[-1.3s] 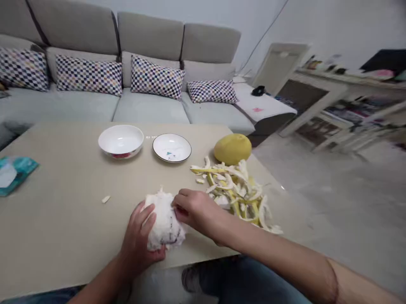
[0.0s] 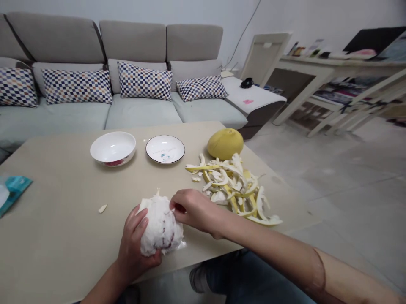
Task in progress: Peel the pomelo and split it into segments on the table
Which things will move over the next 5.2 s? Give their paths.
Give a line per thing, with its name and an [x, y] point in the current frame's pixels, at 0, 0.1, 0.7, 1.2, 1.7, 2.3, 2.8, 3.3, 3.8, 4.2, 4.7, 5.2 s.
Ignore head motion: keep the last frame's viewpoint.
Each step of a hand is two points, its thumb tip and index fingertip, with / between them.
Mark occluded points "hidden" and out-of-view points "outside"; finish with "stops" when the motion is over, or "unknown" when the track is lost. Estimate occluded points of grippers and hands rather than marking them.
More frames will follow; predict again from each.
left hand: [157, 240]/[149, 218] [157, 241]/[149, 220] [157, 240]/[148, 218] [157, 239]/[147, 217] [157, 241]/[151, 221] [158, 242]/[154, 221] [157, 243]/[154, 220] [159, 242]/[155, 219] [159, 241]/[154, 218] [156, 243]/[149, 220] [146, 234]/[151, 208] [163, 243]/[148, 207]
right hand: [177, 212]/[172, 213] [179, 211]/[173, 211] [221, 181]/[215, 182] [181, 202]/[176, 201] [171, 208]/[175, 215] [173, 211]/[174, 212] [176, 209]/[173, 207] [175, 206]/[175, 208] [177, 204]/[173, 206] [180, 194]/[175, 197] [206, 193]/[196, 187] [179, 223]/[175, 217]

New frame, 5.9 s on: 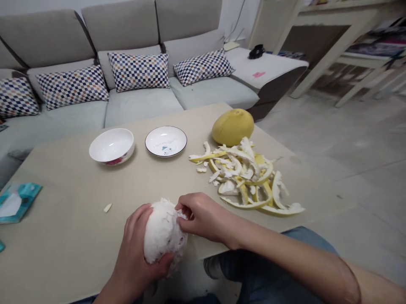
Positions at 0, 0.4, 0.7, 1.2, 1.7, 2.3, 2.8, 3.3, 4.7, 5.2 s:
peeled white pomelo: [165, 233] [163, 232] [164, 233] [163, 234] [161, 232] [154, 223] [152, 218] [152, 217] [150, 215] [150, 212]
left hand: [169, 249]/[153, 210] [167, 244]/[150, 208] [166, 243]/[150, 209] [166, 248]/[149, 210] [164, 244]/[148, 208] [140, 220]/[144, 199] [153, 234]/[147, 200] [155, 232]/[146, 197] [151, 233]/[139, 195] [138, 213]/[132, 193]
right hand: [181, 219]/[177, 214] [183, 212]/[178, 213] [183, 210]/[178, 211] [190, 205]/[186, 206] [190, 198]/[184, 201] [235, 177]/[223, 166] [168, 234]/[165, 218] [171, 218]/[164, 221] [164, 216]/[163, 222] [216, 186]/[212, 180]

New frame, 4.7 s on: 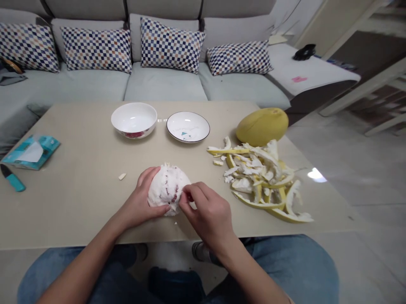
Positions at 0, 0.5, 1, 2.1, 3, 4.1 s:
peeled white pomelo: [169, 189] [168, 187] [168, 187] [172, 187] [172, 181] [166, 180]
left hand: [166, 205]/[160, 169] [159, 185]/[152, 166] [160, 188]/[151, 170] [167, 193]/[163, 172] [173, 194]/[169, 170] [163, 185]/[156, 162]
right hand: [187, 191]/[184, 197] [241, 177]/[237, 171] [181, 199]/[190, 196] [182, 194]/[191, 195] [188, 191]/[182, 184] [178, 195]/[173, 188]

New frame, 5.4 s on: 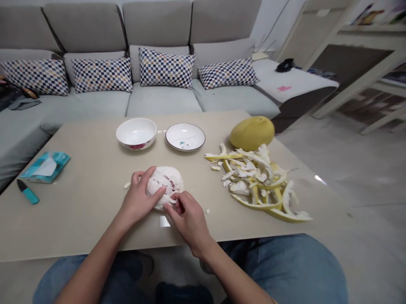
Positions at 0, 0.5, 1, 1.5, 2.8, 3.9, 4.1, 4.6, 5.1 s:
peeled white pomelo: [164, 187] [166, 187] [167, 187] [166, 187] [177, 195] [170, 188] stops
left hand: [161, 186]/[154, 169] [168, 181]/[169, 167] [167, 179]/[166, 167] [165, 179]/[162, 167] [179, 200]/[179, 180] [169, 184]/[167, 169] [168, 180]/[167, 167] stops
right hand: [168, 204]/[171, 201] [172, 201]/[175, 198] [174, 222]/[175, 232] [264, 177]/[264, 176] [186, 205]/[193, 211] [181, 202]/[183, 212] [183, 203]/[186, 213] [193, 226]/[183, 220] [200, 198]/[197, 205]

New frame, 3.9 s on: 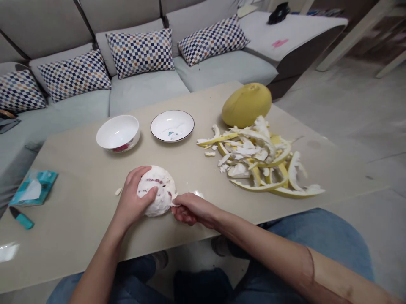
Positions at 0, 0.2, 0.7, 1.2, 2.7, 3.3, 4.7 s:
left hand: [153, 186]/[150, 170] [152, 182]/[150, 168] [151, 182]/[148, 167] [154, 181]/[148, 166] [154, 178]/[146, 165] [152, 180]/[147, 166] [147, 173]/[143, 163]
right hand: [171, 202]/[174, 214] [173, 203]/[178, 214] [189, 225]/[178, 220] [190, 195]/[190, 202] [169, 197]/[170, 209] [169, 210]/[177, 217] [172, 200]/[176, 210]

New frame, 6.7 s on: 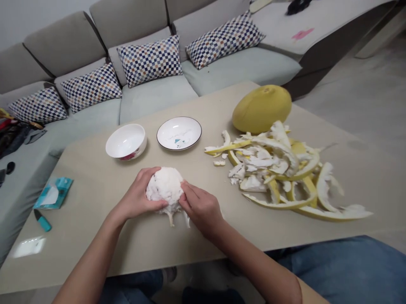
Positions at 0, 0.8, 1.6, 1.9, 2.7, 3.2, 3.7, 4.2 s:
left hand: [165, 201]/[161, 170] [160, 205]/[155, 174] [164, 204]/[162, 171] [165, 204]/[163, 173] [163, 212]/[161, 177] [160, 212]/[157, 175] [163, 210]/[160, 175] [165, 207]/[160, 174]
right hand: [185, 193]/[177, 185] [253, 153]/[249, 146] [183, 190]/[179, 187] [185, 187]/[176, 185] [205, 164]/[199, 162] [199, 190]/[192, 179] [186, 192]/[182, 190] [186, 192]/[181, 187]

